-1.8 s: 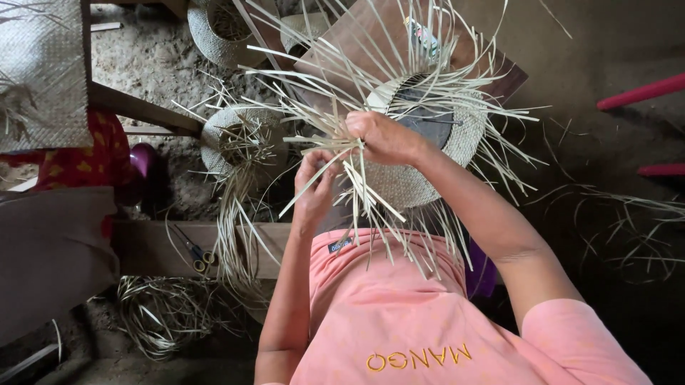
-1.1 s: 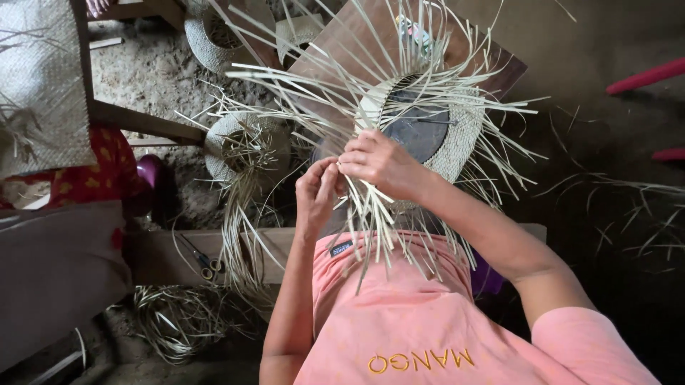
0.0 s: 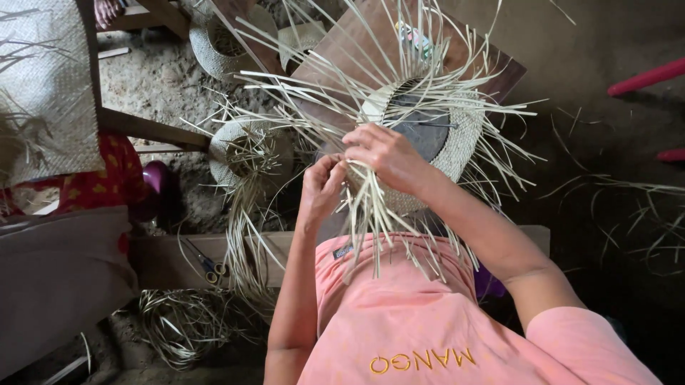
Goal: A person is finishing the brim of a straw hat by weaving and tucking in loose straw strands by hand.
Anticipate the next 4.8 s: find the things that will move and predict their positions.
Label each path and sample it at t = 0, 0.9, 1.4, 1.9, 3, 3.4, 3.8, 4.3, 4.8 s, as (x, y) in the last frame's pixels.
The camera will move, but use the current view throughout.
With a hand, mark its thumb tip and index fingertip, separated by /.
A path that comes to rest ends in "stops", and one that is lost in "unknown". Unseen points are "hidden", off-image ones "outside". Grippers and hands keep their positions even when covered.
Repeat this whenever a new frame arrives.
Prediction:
left hand: (344, 165)/(350, 167) (341, 164)/(346, 171) (347, 164)/(346, 175) (356, 162)/(355, 178) (352, 158)/(351, 158) (354, 163)/(349, 177) (357, 158)/(355, 177) (354, 165)/(355, 161) (358, 155)/(363, 164)
right hand: (349, 166)/(348, 158) (355, 178)/(355, 173) (352, 164)/(355, 161) (351, 154)/(356, 154) (351, 154)/(351, 153) (351, 158)/(351, 147) (358, 156)/(357, 152) (357, 157)/(359, 153) (368, 154)/(365, 156)

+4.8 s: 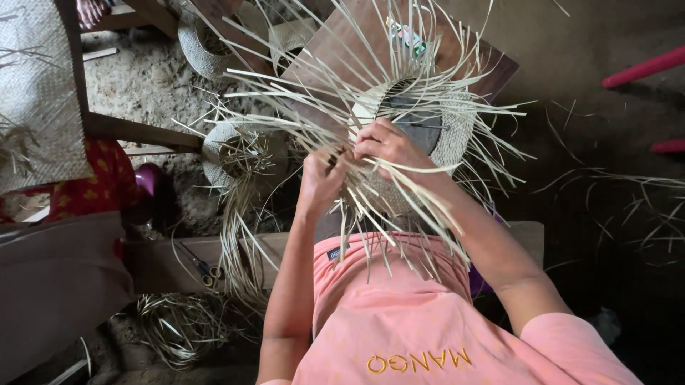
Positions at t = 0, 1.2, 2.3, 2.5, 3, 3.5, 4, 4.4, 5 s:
left hand: (349, 157)/(354, 167) (358, 157)/(360, 156) (360, 148)/(365, 158) (360, 150)/(360, 158) (363, 144)/(364, 150) (360, 149)/(359, 151) (366, 147)/(369, 153) (368, 145)/(368, 150) (372, 131)/(369, 140)
right hand: (360, 155)/(357, 157) (353, 144)/(357, 144) (362, 140)/(366, 146) (356, 138)/(358, 138) (370, 134)/(370, 141) (364, 134)/(363, 131) (372, 132)/(374, 133) (361, 126)/(367, 124) (385, 128)/(385, 138)

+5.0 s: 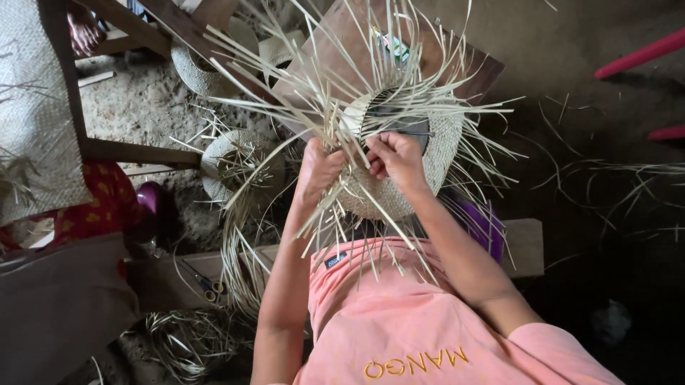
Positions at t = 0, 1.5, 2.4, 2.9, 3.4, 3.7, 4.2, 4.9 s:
left hand: (354, 145)/(351, 153) (349, 152)/(352, 151) (327, 158)/(332, 172) (321, 177)/(320, 187) (320, 181)/(324, 181) stops
right hand: (370, 139)/(371, 149) (356, 143)/(352, 133) (297, 221)/(301, 216) (311, 248)/(295, 250) (372, 171)/(352, 137) (354, 167)/(323, 158) (354, 176)/(344, 141) (359, 126)/(361, 106)

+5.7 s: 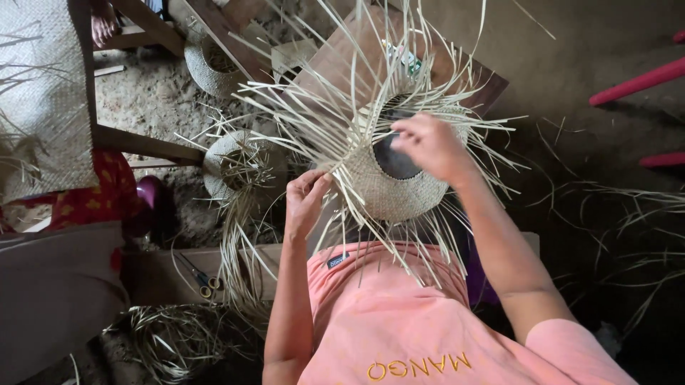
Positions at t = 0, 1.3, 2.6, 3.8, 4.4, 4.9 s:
left hand: (333, 176)/(337, 178) (324, 182)/(326, 177) (332, 176)/(336, 174) (339, 168)/(343, 176) stops
right hand: (396, 141)/(390, 125) (338, 162)/(338, 169) (337, 177)/(338, 174) (349, 168)/(348, 169) (347, 162)/(351, 162) (346, 159)/(355, 155)

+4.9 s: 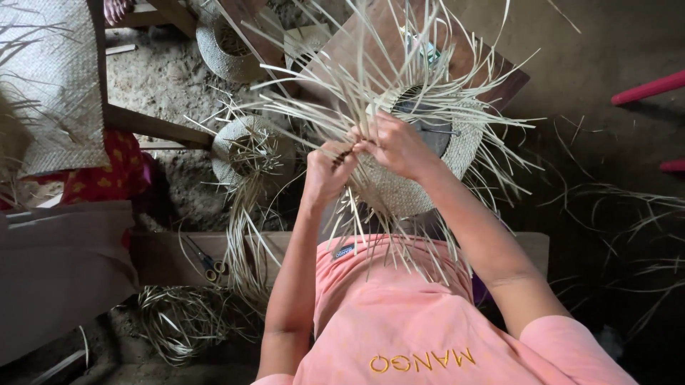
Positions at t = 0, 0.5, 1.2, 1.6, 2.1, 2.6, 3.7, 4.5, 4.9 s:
partly woven straw hat: (417, 149) (418, 150) (419, 148) (420, 147) (420, 146) (420, 147) (425, 147) (427, 137) (430, 133)
left hand: (355, 158)/(356, 161) (363, 150)/(362, 155) (366, 150)/(363, 153) (362, 146)/(364, 155) (373, 147)/(360, 158) (373, 140)/(370, 152) (377, 138)/(376, 143) (381, 131)/(376, 136) (379, 132)/(381, 134)
right hand: (357, 149)/(366, 145) (365, 156)/(363, 146) (364, 143)/(363, 142) (368, 150)/(369, 146) (366, 135)/(370, 134) (376, 143)/(375, 143) (380, 127)/(379, 126) (390, 125)/(385, 125) (387, 115)/(388, 117)

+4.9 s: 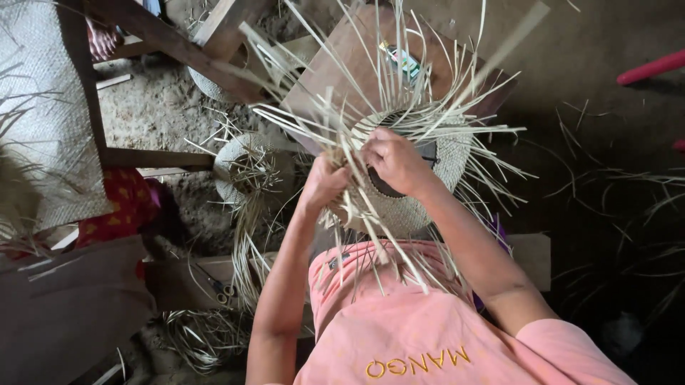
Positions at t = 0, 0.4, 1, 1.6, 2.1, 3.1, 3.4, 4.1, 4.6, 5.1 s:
partly woven straw hat: (406, 169) (404, 173) (403, 181) stops
left hand: (355, 174)/(358, 174) (362, 166)/(364, 164) (366, 174)/(362, 172) (372, 173)/(367, 170) (365, 184)/(366, 177) (357, 169)/(362, 160) (358, 165)/(362, 165) (311, 168)/(334, 178) (324, 198)/(325, 205) (322, 207)/(325, 205)
right hand: (362, 155)/(363, 156) (356, 158)/(359, 155) (391, 177)/(390, 164) (373, 174)/(381, 171) (351, 157)/(358, 163) (360, 168)/(360, 158) (355, 174)/(357, 168) (307, 241)/(308, 234) (323, 251)/(308, 257) (353, 199)/(329, 189)

